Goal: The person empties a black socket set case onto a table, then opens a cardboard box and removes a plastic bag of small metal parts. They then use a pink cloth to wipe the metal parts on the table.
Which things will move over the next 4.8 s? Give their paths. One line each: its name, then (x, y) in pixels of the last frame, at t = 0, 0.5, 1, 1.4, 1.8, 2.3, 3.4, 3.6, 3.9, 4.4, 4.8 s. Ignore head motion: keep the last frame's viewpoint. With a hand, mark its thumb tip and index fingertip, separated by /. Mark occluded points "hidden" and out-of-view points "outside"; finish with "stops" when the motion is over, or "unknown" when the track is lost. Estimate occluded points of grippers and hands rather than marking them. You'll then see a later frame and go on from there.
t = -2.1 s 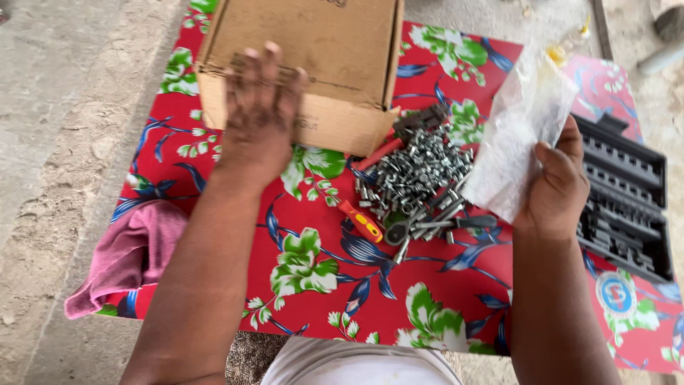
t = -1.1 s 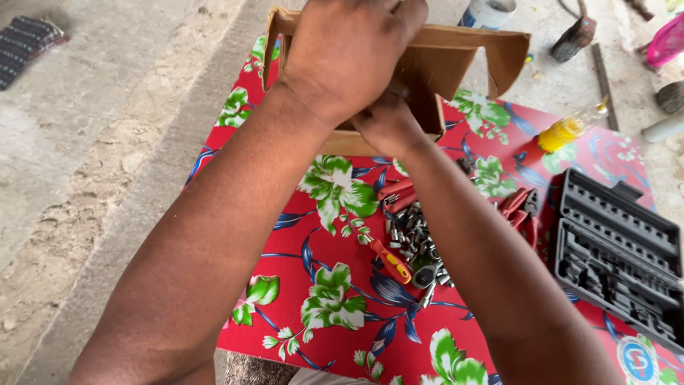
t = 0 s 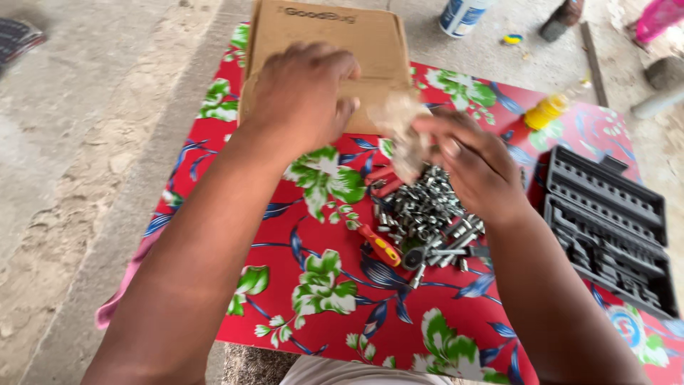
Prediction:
small printed plastic packet: (403, 134) (478, 192) (479, 209) (479, 212) (493, 198) (450, 177) (451, 174) (454, 176) (447, 179) (408, 195) (365, 151)
left hand: (352, 98)/(353, 72) (468, 179)/(462, 170) (472, 210)/(472, 179) (467, 224)/(473, 188) (478, 213)/(479, 173) (445, 182)/(456, 157) (444, 175)/(442, 148) (450, 178)/(445, 147) (434, 159)/(432, 142) (393, 159)/(386, 162) (349, 131)/(354, 123)
right hand: (451, 146)/(423, 128) (479, 216)/(475, 177) (514, 193)/(519, 193) (499, 197)/(497, 183) (504, 189)/(511, 187) (477, 193)/(481, 174) (468, 198)/(478, 188) (465, 197)/(466, 193) (466, 199)/(466, 196) (498, 186)/(487, 182) (487, 190)/(477, 190)

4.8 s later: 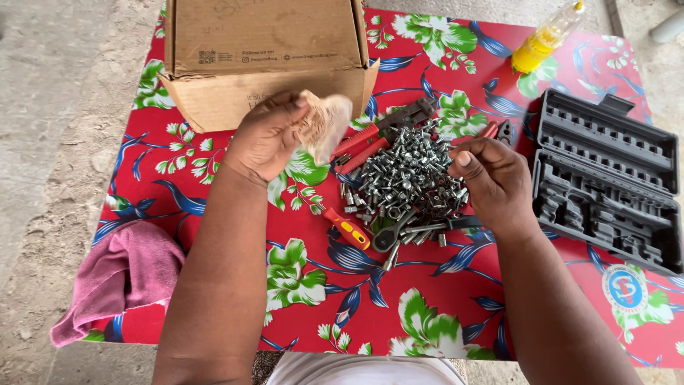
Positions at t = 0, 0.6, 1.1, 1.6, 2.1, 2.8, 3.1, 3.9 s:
brown cardboard box: (267, 45) (272, 38) (268, 17) (273, 9) (274, 12) (260, 19) (258, 20) (244, 29)
small printed plastic packet: (323, 125) (358, 179) (329, 89) (318, 96) (310, 52) hidden hidden hidden
red and yellow screwdriver: (346, 229) (346, 229) (346, 229) (346, 229) (346, 229) (346, 229) (346, 229) (369, 212)
left hand: (300, 105)/(307, 96) (323, 131)/(320, 131) (298, 51)/(295, 45) (297, 67)/(297, 49) (273, 22)/outside (241, 4)/outside (271, 66)/(249, 28) (331, 213)/(342, 200)
right hand: (461, 154)/(454, 155) (461, 157)/(453, 158) (459, 157)/(453, 159) (461, 158)/(458, 158) (457, 159)/(455, 160) (451, 162)/(449, 163) (453, 160)/(455, 157) (424, 197)/(427, 177)

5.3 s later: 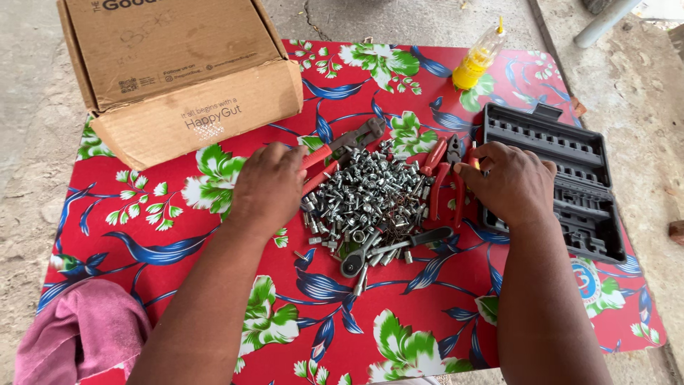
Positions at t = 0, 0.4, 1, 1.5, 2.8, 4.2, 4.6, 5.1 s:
red-handled bolt cutter: (337, 151) (333, 152) (336, 151) (336, 138) (481, 161) (349, 267) (337, 324) (340, 215)
pink cloth: hidden hidden hidden hidden (55, 373) (298, 338) outside (518, 260)
left hand: (303, 173)/(302, 147) (307, 169)/(304, 142) (321, 179)/(314, 146) (316, 162)/(307, 139) (149, 333)/(132, 303) (345, 255)/(355, 247) (287, 272)/(312, 272) (320, 163)/(329, 177)
right hand: (458, 169)/(475, 159) (455, 169)/(473, 158) (454, 172)/(473, 158) (458, 171)/(475, 159) (490, 173)/(467, 185) (366, 284)/(370, 284) (348, 308)/(324, 258) (513, 195)/(482, 181)

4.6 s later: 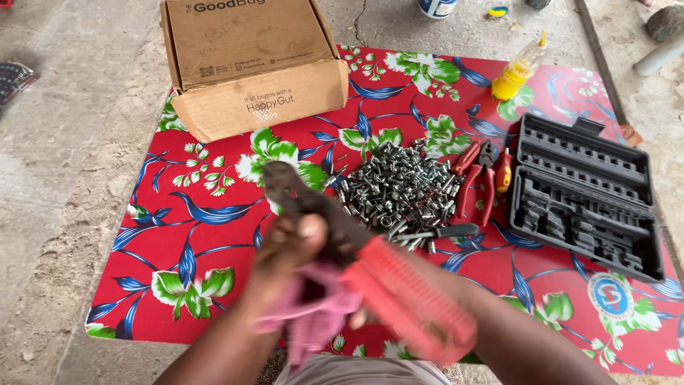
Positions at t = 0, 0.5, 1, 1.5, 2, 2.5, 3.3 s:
red-handled bolt cutter: (353, 248) (363, 180) (418, 175) (422, 204) (407, 214) (403, 219) (415, 236)
pink cloth: (310, 308) (518, 241) (441, 202) (448, 203) (463, 215) (431, 225) (414, 208)
left hand: (316, 224)/(336, 231) (354, 146)/(361, 161) (422, 196)/(426, 182) (421, 234)/(428, 205) (401, 226)/(404, 181) (406, 222)/(415, 197) (402, 225)/(402, 183)
right hand: (364, 275)/(348, 231) (531, 198)/(502, 184) (436, 194)/(432, 176) (461, 177)/(453, 155) (482, 200)/(476, 185) (441, 206)/(437, 196) (412, 206)/(396, 191)

